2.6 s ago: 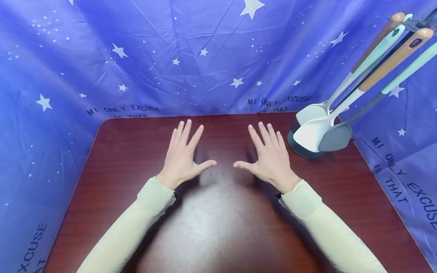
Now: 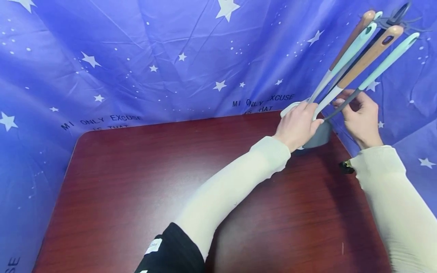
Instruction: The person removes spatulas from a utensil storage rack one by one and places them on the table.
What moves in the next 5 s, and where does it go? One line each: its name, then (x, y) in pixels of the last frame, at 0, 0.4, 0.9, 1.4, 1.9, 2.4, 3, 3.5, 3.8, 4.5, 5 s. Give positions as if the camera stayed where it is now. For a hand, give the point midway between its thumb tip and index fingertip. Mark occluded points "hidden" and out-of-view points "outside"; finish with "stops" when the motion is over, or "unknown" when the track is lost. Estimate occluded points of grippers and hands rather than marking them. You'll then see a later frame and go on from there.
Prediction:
dark gray utensil rack: (336, 97) (336, 95) (337, 95) (334, 97) (332, 98) (326, 100) (315, 101) (310, 103) (305, 103) (295, 103) (284, 104)
gray spatula with mint handle: (354, 93) (353, 92) (353, 92) (348, 95) (345, 97) (338, 100) (329, 102) (323, 104) (318, 106) (303, 108) (289, 109)
white spatula with wooden handle: (337, 89) (337, 87) (337, 88) (333, 90) (330, 91) (322, 93) (312, 94) (306, 95) (300, 96) (286, 97) (274, 98)
left hand: (328, 115) (327, 111) (326, 107) (324, 108) (321, 109) (314, 110) (305, 112) (300, 113) (295, 114) (283, 114) (272, 115)
right hand: (345, 96) (339, 96) (335, 99) (332, 100) (330, 103) (325, 105) (316, 104) (312, 107) (308, 111) (295, 113) (284, 112)

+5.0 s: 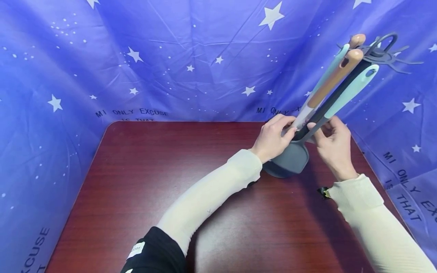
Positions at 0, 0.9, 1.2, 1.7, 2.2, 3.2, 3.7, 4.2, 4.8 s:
dark gray utensil rack: (318, 114) (303, 114) (299, 114) (292, 115) (286, 115) (279, 114) (273, 113) (268, 113) (268, 113)
gray spatula with mint handle: (324, 120) (306, 120) (302, 120) (293, 120) (284, 120) (276, 120) (270, 119) (263, 119) (262, 119)
white spatula with wooden handle: (308, 108) (293, 107) (289, 107) (282, 107) (274, 107) (266, 108) (262, 107) (256, 107) (254, 107)
left hand: (303, 124) (289, 124) (286, 124) (279, 124) (272, 124) (265, 125) (261, 124) (256, 123) (252, 125)
right hand: (316, 123) (304, 124) (300, 123) (293, 123) (287, 122) (279, 120) (275, 120) (269, 120) (270, 121)

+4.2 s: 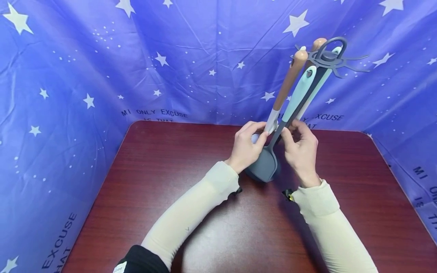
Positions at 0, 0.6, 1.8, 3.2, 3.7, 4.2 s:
gray spatula with mint handle: (283, 124) (282, 124) (283, 124) (244, 140) (214, 142) (180, 143)
left hand: (275, 128) (272, 129) (285, 137) (251, 151) (221, 153) (186, 153)

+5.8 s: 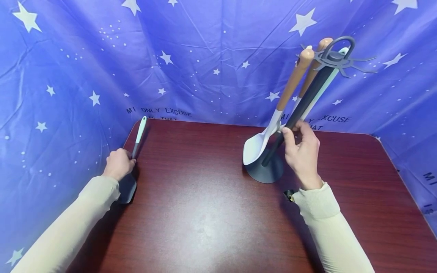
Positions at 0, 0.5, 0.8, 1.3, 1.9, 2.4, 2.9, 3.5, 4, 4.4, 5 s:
left hand: (138, 161) (137, 162) (135, 163) (135, 164) (136, 162) (163, 151) (208, 144) (254, 134) (278, 126) (283, 123) (284, 128)

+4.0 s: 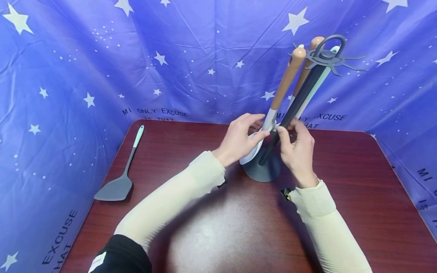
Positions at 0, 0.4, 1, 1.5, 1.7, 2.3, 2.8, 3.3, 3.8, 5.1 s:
white spatula with wooden handle: (273, 110) (273, 111) (275, 114) (277, 117) (278, 118) (280, 119) (279, 118) (273, 118) (244, 119) (192, 136)
left hand: (273, 125) (278, 122) (279, 127) (281, 130) (283, 131) (283, 133) (283, 132) (278, 131) (251, 131) (199, 144)

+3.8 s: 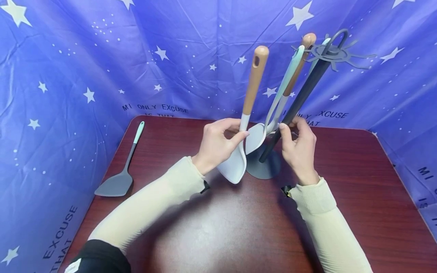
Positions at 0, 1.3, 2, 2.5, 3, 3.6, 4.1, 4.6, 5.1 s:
white spatula with wooden handle: (246, 116) (193, 133) (172, 138) (163, 141) (159, 142) (157, 144) (157, 147) stops
left hand: (253, 128) (200, 141) (179, 144) (170, 145) (165, 146) (162, 148) (162, 151) stops

